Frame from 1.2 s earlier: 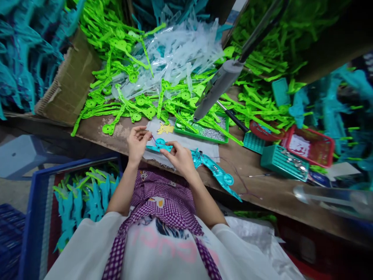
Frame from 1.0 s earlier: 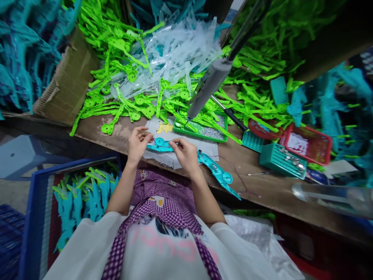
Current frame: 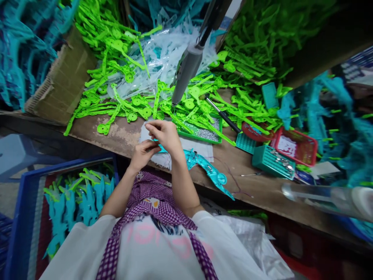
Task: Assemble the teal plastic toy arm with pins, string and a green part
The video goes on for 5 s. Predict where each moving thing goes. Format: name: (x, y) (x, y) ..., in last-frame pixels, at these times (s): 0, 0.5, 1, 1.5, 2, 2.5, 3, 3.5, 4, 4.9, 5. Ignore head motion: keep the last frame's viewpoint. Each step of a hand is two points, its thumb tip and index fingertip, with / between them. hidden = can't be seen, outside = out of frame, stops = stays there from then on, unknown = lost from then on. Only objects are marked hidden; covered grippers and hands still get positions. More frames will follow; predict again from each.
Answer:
thin dark red string: (153, 135) (144, 146) (150, 133) (233, 177) stops
left hand: (161, 148)/(160, 146) (134, 141)/(131, 141) (139, 122)/(135, 121) (128, 121)/(127, 112) (135, 78)/(125, 68) (144, 98)/(144, 91) (111, 73)/(103, 64) (113, 86)/(110, 81) (101, 97)/(105, 100) (114, 119)/(111, 112) (100, 115)/(96, 108)
right hand: (146, 124)/(144, 127) (150, 146)/(148, 146) (157, 142)/(157, 143) (158, 143)/(158, 141) (159, 143)/(158, 143) (159, 143)/(158, 143) (159, 142)/(158, 142) (159, 142)/(158, 142) (159, 142)/(157, 142) (156, 149)/(154, 148) (157, 150)/(155, 149)

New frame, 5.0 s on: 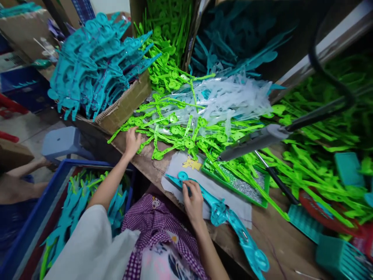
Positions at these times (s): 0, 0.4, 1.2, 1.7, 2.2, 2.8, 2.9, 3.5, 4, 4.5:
teal plastic toy arm: (219, 212) (220, 213) (219, 211) (231, 217) (219, 213) (219, 213) (220, 213) (217, 211) (216, 210) (229, 221)
green plastic lever with round disc: hidden (132, 125) (139, 163) (167, 187) (177, 177) (178, 172) (178, 172) (178, 173) stops
thin dark red string: (278, 263) (278, 263) (174, 164) (196, 177) (184, 171) (185, 168) (184, 168) (184, 172) (185, 170) (191, 170)
left hand: (142, 134)/(141, 127) (141, 127)/(137, 118) (139, 170)/(135, 170) (166, 192)/(162, 186) (181, 196)/(177, 178) (184, 183)/(182, 172) (182, 184)/(181, 173) (179, 185)/(178, 174) (178, 185)/(175, 176) (177, 185)/(175, 174)
right hand: (185, 186)/(182, 183) (188, 194)/(184, 190) (161, 166)/(162, 167) (204, 184)/(206, 186) (190, 180)/(189, 180) (192, 180)/(192, 181) (192, 180)/(191, 181) (190, 180)/(189, 181) (184, 179)/(184, 181) (200, 178)/(199, 179)

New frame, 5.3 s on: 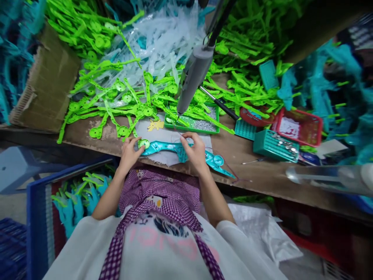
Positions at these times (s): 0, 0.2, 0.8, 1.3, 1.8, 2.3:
teal plastic toy arm: (182, 152) (184, 153) (189, 151) (181, 150) (176, 152) (176, 153)
thin dark red string: (178, 136) (191, 140) (166, 143) (159, 146) (155, 142) (155, 143)
left hand: (144, 147)/(142, 139) (137, 145)/(130, 135) (143, 137)/(141, 121) (142, 155)/(143, 157) (139, 156)/(141, 154) (137, 155)/(140, 157)
right hand: (185, 141)/(185, 142) (194, 141)/(194, 142) (162, 143)/(162, 146) (140, 161)/(133, 152) (141, 155)/(139, 155) (141, 156)/(140, 155)

